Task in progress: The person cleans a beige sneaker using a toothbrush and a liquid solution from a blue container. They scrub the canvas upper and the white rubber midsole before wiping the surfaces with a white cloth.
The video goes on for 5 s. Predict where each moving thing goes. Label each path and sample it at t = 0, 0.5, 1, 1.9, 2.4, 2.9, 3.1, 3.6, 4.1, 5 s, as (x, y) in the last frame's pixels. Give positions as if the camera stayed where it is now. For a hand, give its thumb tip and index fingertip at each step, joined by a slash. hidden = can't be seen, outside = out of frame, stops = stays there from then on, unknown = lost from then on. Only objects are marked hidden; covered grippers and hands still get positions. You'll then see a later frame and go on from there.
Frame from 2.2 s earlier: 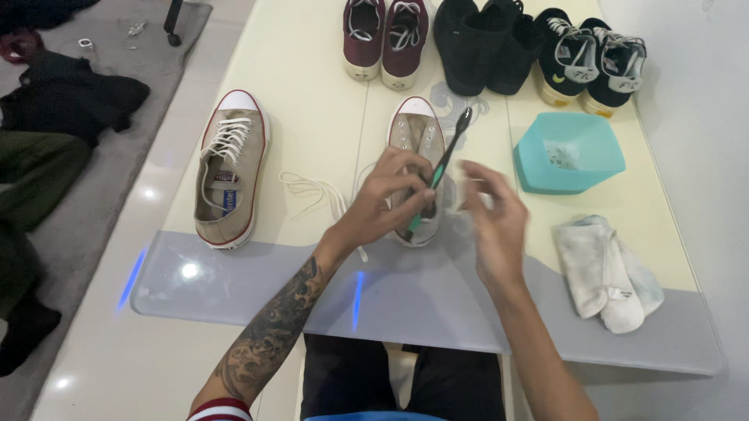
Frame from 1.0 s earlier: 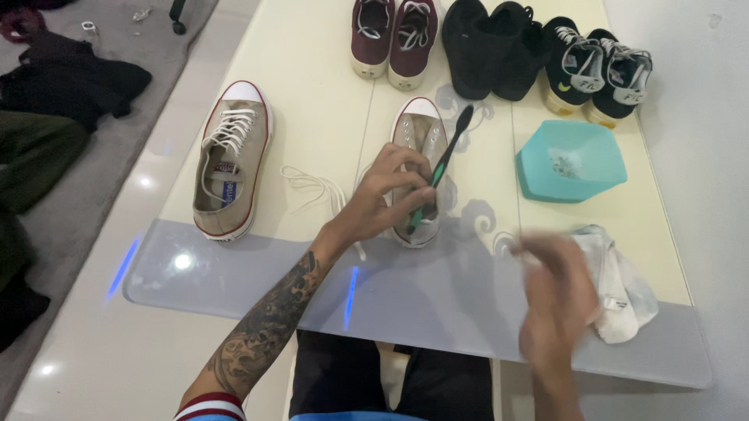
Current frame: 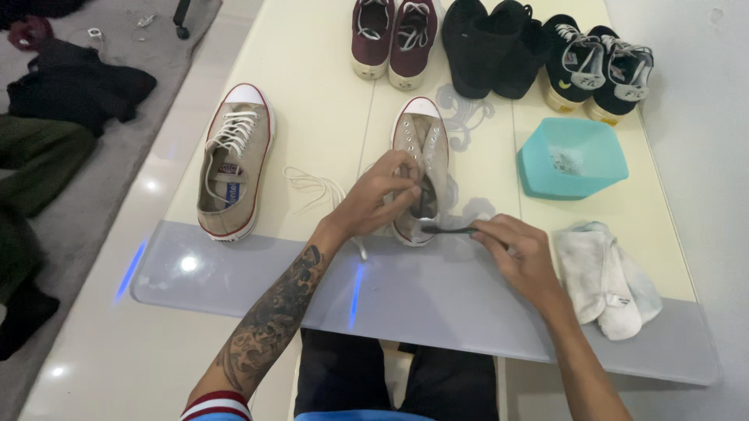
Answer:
black and green toothbrush: (470, 230) (465, 235) (466, 242) (475, 190) (477, 160) (587, 166) (578, 166) (603, 175) (616, 165) (456, 147)
left hand: (425, 190)/(415, 199) (424, 189)/(411, 202) (425, 191)/(413, 201) (433, 185)/(436, 185) (433, 181)/(444, 177) (424, 179)/(420, 178) (422, 178)/(417, 178) (426, 179)/(418, 180) (426, 177)/(419, 178) (434, 171)/(443, 159)
right hand: (477, 235)/(467, 228) (471, 238)/(463, 231) (469, 242)/(463, 235) (475, 203)/(468, 192) (483, 177)/(488, 163) (601, 165)/(600, 166) (601, 161)/(596, 163) (611, 187)/(613, 179) (618, 183)/(612, 168) (451, 160)/(451, 158)

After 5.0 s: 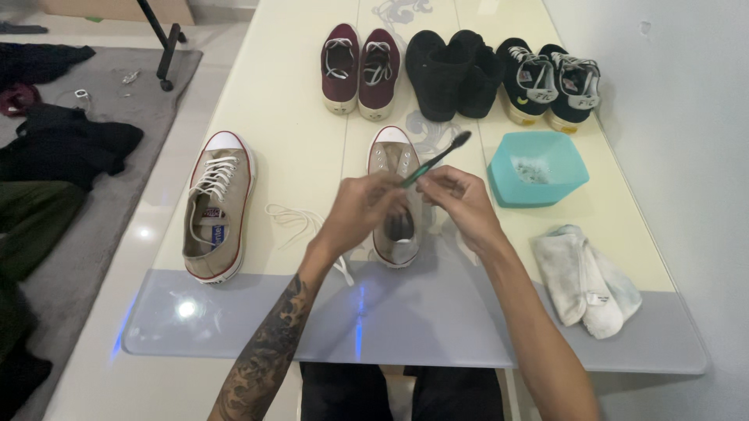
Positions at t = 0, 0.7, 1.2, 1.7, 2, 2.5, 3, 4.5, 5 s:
black and green toothbrush: (421, 171) (358, 160) (366, 165) (369, 174) (372, 172) (398, 189) (387, 184) (376, 177) (377, 179)
beige sneaker without laces: (396, 201) (392, 195) (436, 205) (432, 202) (428, 181) (422, 180) (426, 180) (433, 175) (432, 175)
left hand: (402, 196)/(410, 184) (353, 171)/(358, 178) (361, 175)/(366, 183) (366, 177)/(368, 190) (368, 180)/(371, 190) (389, 193)/(388, 205) (380, 188)/(386, 193) (372, 185)/(365, 201) (375, 188)/(365, 198)
right hand: (418, 183)/(420, 181) (407, 211)/(410, 197) (468, 187)/(463, 178) (454, 210)/(466, 205) (455, 166)/(453, 174) (457, 159)/(451, 173) (458, 160)/(456, 173) (469, 158)/(467, 176) (468, 157)/(467, 177)

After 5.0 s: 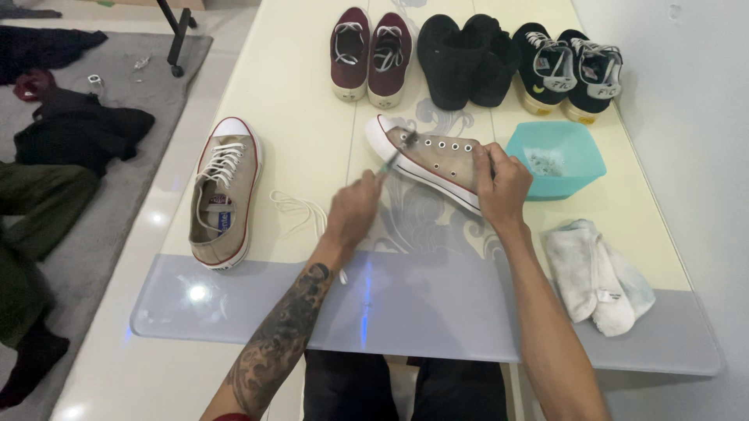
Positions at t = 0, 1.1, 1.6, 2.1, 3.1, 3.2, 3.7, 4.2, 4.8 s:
black and green toothbrush: (385, 168) (384, 171) (375, 167) (363, 165) (376, 176) (370, 166) (380, 177) (366, 163) (365, 165)
left hand: (382, 177)/(372, 188) (378, 180)/(366, 187) (370, 177)/(358, 186) (368, 176)/(354, 187) (371, 180)/(358, 192) (370, 176)/(357, 189) (373, 182)/(361, 194) (363, 170)/(355, 191) (371, 172)/(354, 194)
right hand: (480, 147)/(478, 167) (482, 146)/(478, 167) (482, 147)/(478, 168) (479, 148)/(478, 167) (477, 147)/(475, 169) (476, 148)/(474, 168) (472, 152)/(474, 168) (473, 150)/(474, 170) (460, 163)/(467, 179)

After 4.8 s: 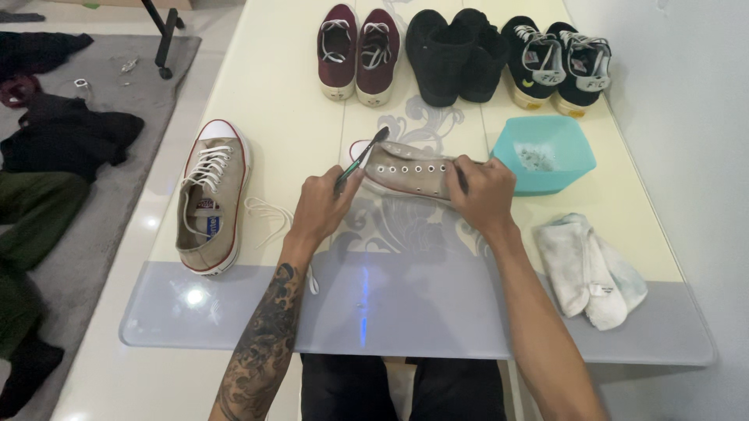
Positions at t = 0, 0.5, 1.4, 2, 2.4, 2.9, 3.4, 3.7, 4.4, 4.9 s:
black and green toothbrush: (355, 165) (358, 166) (380, 189) (369, 198) (369, 198) (369, 198) (369, 198) (369, 198) (375, 194) (383, 191)
turquoise plastic container: (543, 154) (543, 154) (541, 155) (559, 129) (496, 157) (383, 167) (294, 163) (304, 170) (299, 163) (295, 154)
left hand: (361, 172)/(345, 195) (362, 175)/(341, 196) (379, 191)/(360, 208) (409, 205)/(389, 151) (424, 236)/(399, 139) (379, 226)/(343, 126) (299, 217)/(252, 133) (305, 213)/(262, 137) (286, 194)/(236, 125) (278, 185)/(230, 125)
right hand: (450, 161)/(458, 177) (581, 144)/(601, 138) (592, 165)/(579, 182) (622, 146)/(597, 168) (562, 155)/(537, 169) (442, 164)/(428, 187) (375, 187)/(374, 153) (381, 188)/(382, 172) (366, 203)/(372, 204) (372, 200)/(376, 206)

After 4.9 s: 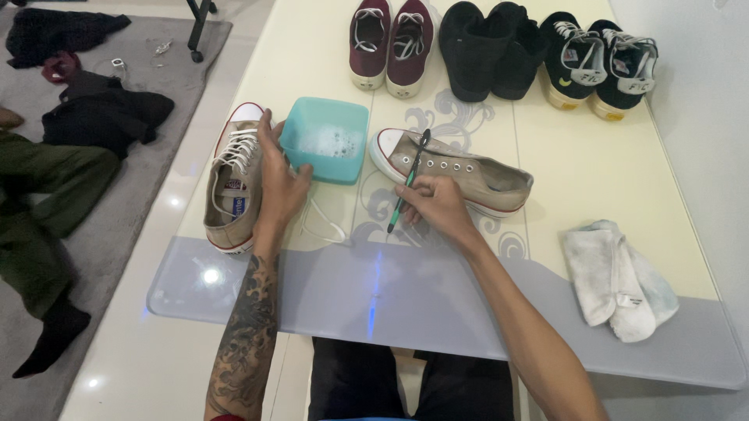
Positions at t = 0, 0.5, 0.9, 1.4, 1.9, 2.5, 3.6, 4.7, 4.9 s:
black and green toothbrush: (408, 182) (411, 179) (386, 164) (317, 150) (316, 147) (307, 138) (372, 160) (409, 163) (415, 167)
beige sneaker without laces: (454, 174) (454, 174) (448, 170) (445, 172) (462, 165) (458, 166) (464, 160) stops
left hand: (305, 171)/(263, 107) (404, 203)/(401, 186) (381, 198)/(385, 178) (311, 164)/(312, 161) (311, 146)/(292, 158) (303, 143)/(283, 157) (355, 174)/(359, 191) (400, 176)/(393, 193) (402, 181)/(396, 190)
right hand: (396, 191)/(400, 197) (396, 187)/(398, 194) (463, 164)/(465, 162) (470, 167)/(476, 172) (496, 149)/(496, 160) (494, 153)/(491, 166) (503, 141)/(498, 153) (508, 134)/(498, 151) (507, 135)/(498, 150)

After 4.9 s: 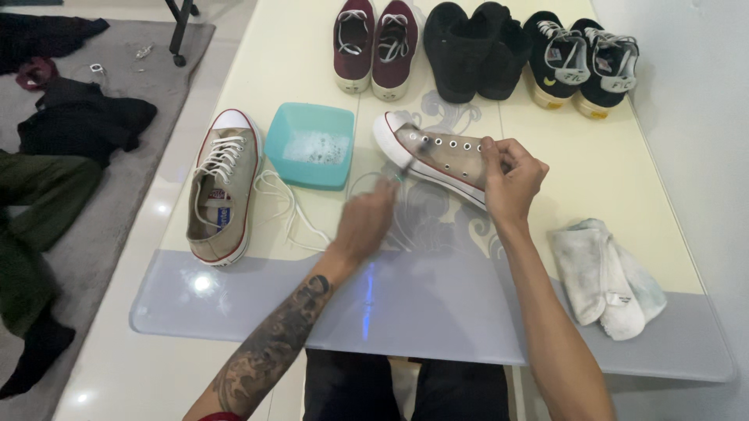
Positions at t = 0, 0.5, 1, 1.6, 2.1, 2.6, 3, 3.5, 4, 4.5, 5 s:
black and green toothbrush: (401, 172) (386, 161) (403, 174) (390, 167) (407, 174) (389, 167) (407, 175) (394, 168) (406, 180) (399, 174) (408, 181)
right hand: (491, 137)/(483, 152) (492, 136)/(481, 153) (493, 136)/(482, 159) (491, 137)/(481, 159) (490, 137)/(480, 158) (488, 138)/(479, 159) (486, 137)/(477, 160) (481, 139)/(474, 163) stops

